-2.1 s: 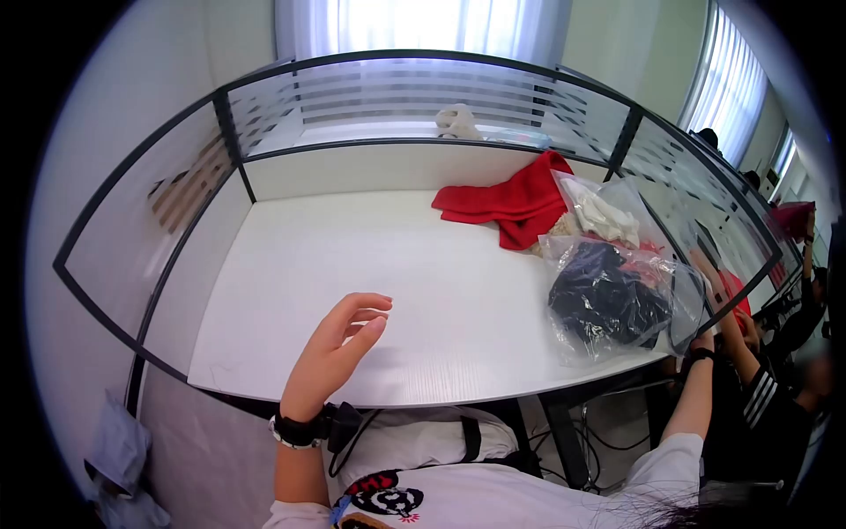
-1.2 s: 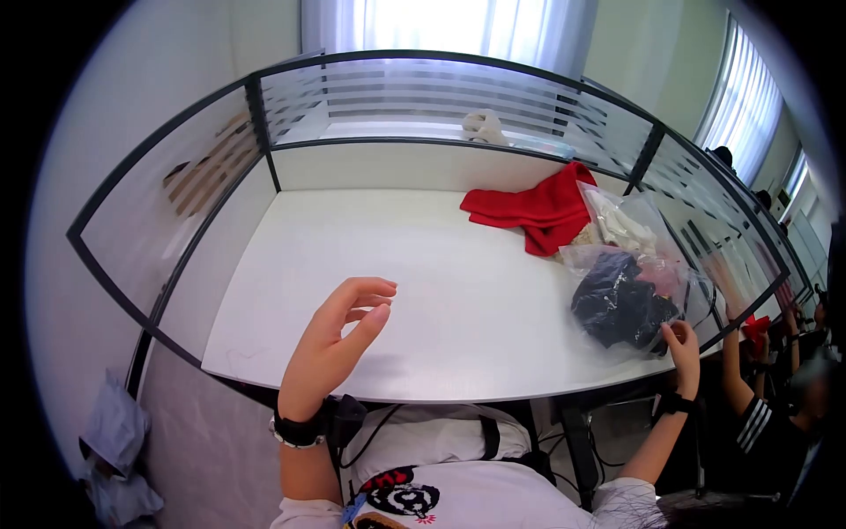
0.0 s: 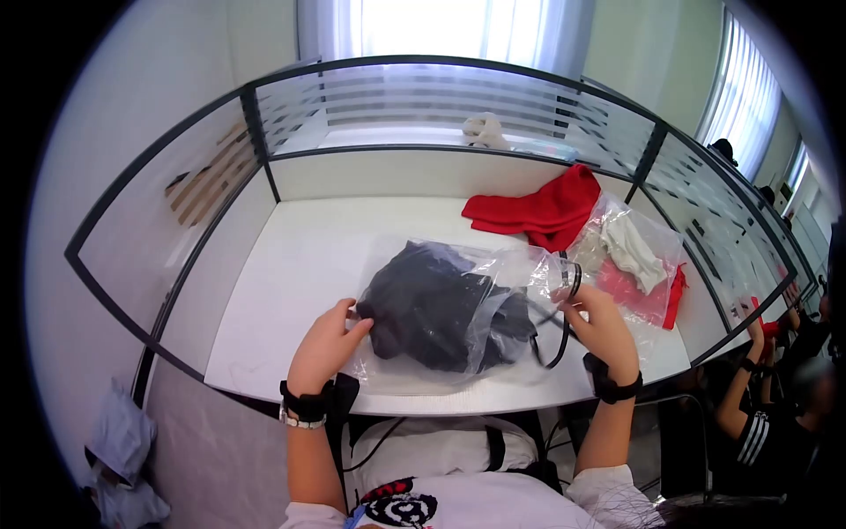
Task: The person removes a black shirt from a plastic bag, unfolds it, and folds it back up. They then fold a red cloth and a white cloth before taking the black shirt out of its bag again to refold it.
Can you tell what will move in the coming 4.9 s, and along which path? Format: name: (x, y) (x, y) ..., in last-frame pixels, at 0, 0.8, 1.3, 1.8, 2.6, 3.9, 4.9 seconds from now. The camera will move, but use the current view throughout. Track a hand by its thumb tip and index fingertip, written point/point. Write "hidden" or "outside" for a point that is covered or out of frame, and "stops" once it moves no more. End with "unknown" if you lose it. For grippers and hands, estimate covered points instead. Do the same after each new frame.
black shirt with colorful print: (443, 311) (455, 336) (467, 329) (489, 336) stops
clear plastic bag with black zipper: (463, 313) (463, 340) (256, 333) (393, 323) (796, 410) hidden hidden
left hand: (370, 320)/(354, 302) (355, 301)/(370, 292) (156, 360)/(146, 345) (461, 425)/(443, 425) (367, 350)/(373, 328) (400, 341)/(402, 324) (304, 285)/(294, 264)
right hand: (559, 306)/(553, 295) (508, 361)/(505, 331) (544, 326)/(546, 305) (515, 424)/(492, 318) (770, 401)/(781, 405) (731, 331)/(729, 326) (598, 373)/(594, 336)

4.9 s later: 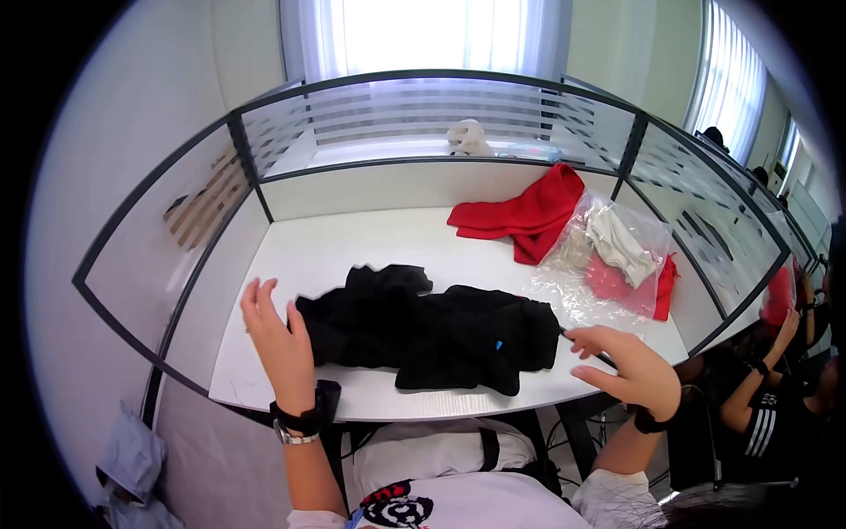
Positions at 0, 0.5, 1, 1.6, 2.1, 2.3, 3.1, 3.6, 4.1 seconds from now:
black shirt with colorful print: (426, 331) (424, 324) (443, 337) (432, 348) (426, 332) (433, 336) (402, 334) (412, 333) (409, 321)
left hand: (291, 299)/(281, 280) (423, 375)/(416, 347) (435, 393)/(436, 371) (357, 349)/(339, 304) (451, 414)/(467, 370) (421, 404)/(436, 387) (412, 404)/(403, 365) (388, 368)/(395, 329) (376, 341)/(382, 309)
right hand: (577, 370)/(572, 332) (493, 372)/(501, 356) (547, 384)/(542, 366) (499, 369)/(501, 338) (508, 440)/(467, 395) (507, 426)/(471, 384) (475, 399)/(474, 359) (453, 391)/(457, 369) (488, 332)/(491, 324)

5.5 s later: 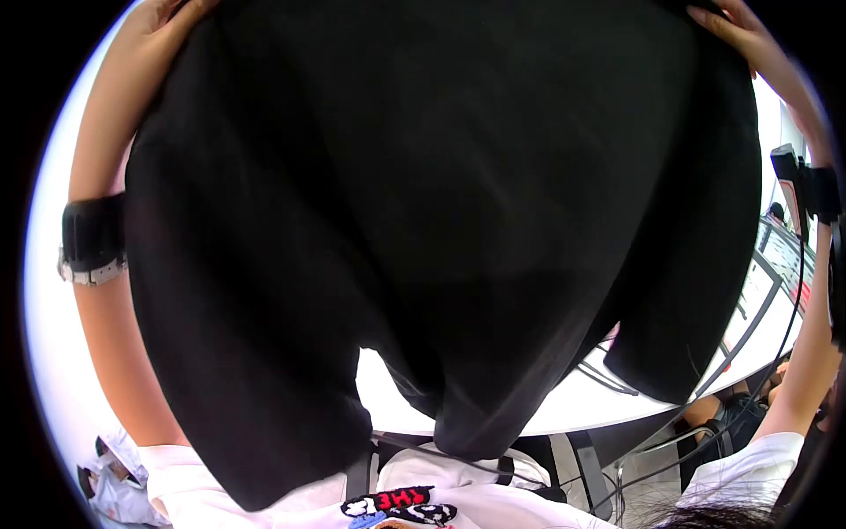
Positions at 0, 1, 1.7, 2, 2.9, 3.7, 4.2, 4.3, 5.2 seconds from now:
black shirt with colorful print: (443, 205) (458, 235) (452, 213) (472, 224) (504, 288) (500, 264) (489, 224) (491, 233) (458, 319)
right hand: (692, 15)/(686, 12) outside unknown

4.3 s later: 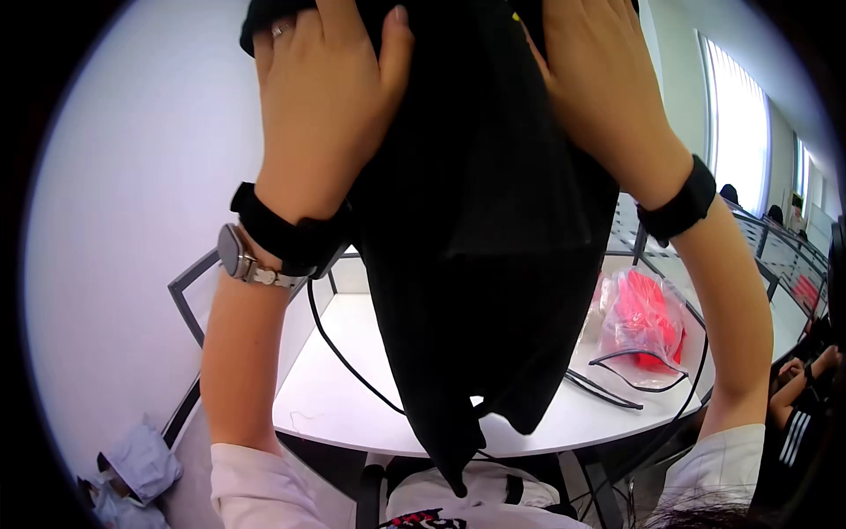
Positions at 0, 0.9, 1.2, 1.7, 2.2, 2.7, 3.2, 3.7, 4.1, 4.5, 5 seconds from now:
black shirt with colorful print: (476, 225) (463, 331) (467, 359) (466, 365) (466, 369) (466, 366) (461, 357) stops
left hand: (388, 14)/outside (429, 262)/(426, 240) (400, 413)/(403, 414) (410, 317)/(418, 323) (421, 320)/(423, 332) (440, 312)/(448, 318) (399, 302)/(405, 316) (410, 307)/(419, 317) (422, 357)/(418, 352) (422, 381)/(413, 370) (396, 342)/(411, 349)
right hand: (516, 2)/outside (495, 295)/(489, 254) (540, 397)/(527, 390) (496, 310)/(501, 318) (491, 299)/(489, 313) (497, 293)/(489, 301) (506, 288)/(498, 297) (502, 306)/(499, 310) (512, 347)/(519, 341) (519, 360)/(524, 347) (526, 362)/(530, 355)

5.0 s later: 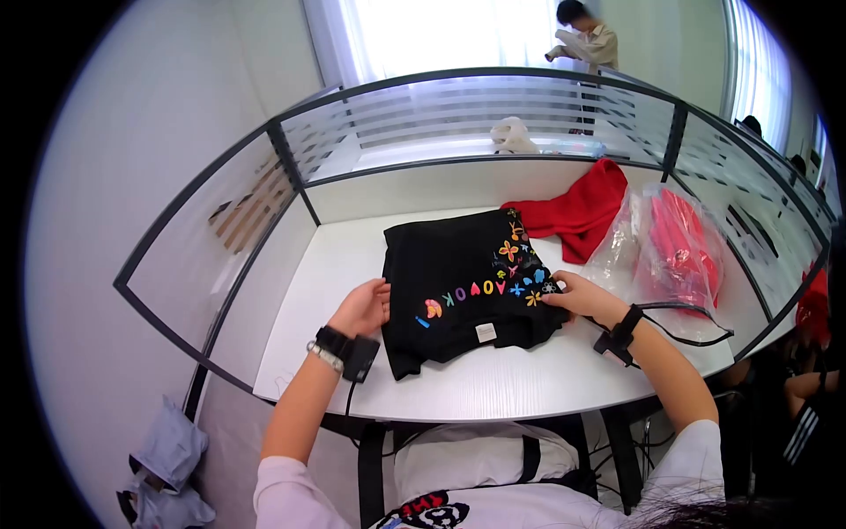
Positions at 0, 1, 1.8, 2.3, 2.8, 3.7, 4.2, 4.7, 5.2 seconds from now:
black shirt with colorful print: (465, 288) (470, 294) (473, 297) (467, 292) (466, 284) (469, 295) (462, 267) (465, 290) (462, 288)
left hand: (383, 276)/(401, 282) (391, 327)/(381, 306) (425, 401)/(424, 358) (417, 395)/(413, 353) (394, 380)/(396, 351) (362, 378)/(381, 358) (374, 258)/(374, 263) (378, 268)/(375, 269) (384, 268)/(386, 260)
right hand: (542, 294)/(546, 284) (553, 328)/(553, 300) (517, 409)/(530, 348) (529, 401)/(533, 348) (547, 376)/(539, 326) (587, 356)/(562, 336) (549, 254)/(541, 223) (548, 256)/(546, 242) (546, 273)/(557, 262)

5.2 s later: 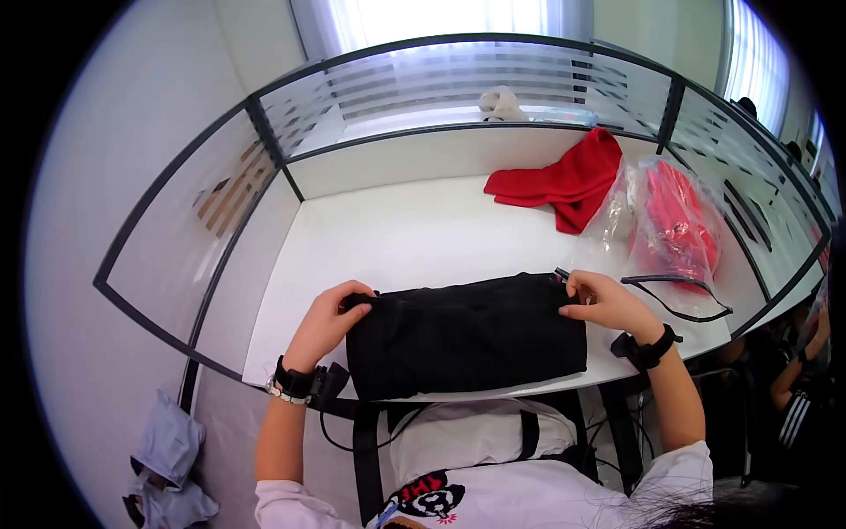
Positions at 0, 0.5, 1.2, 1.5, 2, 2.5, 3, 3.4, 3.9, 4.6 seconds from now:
left hand: (371, 307)/(373, 295) (372, 300)/(386, 303) (359, 304)/(334, 303) (358, 323)/(333, 321) (402, 330)/(418, 314) (354, 266)/(359, 255) (385, 298)/(385, 276) (369, 369)/(355, 354) (380, 368)/(369, 347) (375, 321)/(363, 316)
right hand: (562, 311)/(575, 296) (563, 313)/(564, 291) (563, 311)/(571, 293) (527, 367)/(525, 331) (370, 384)/(377, 350) (448, 408)/(435, 366) (552, 372)/(553, 334) (557, 356)/(568, 329) (557, 354)/(556, 322) (566, 314)/(556, 283)

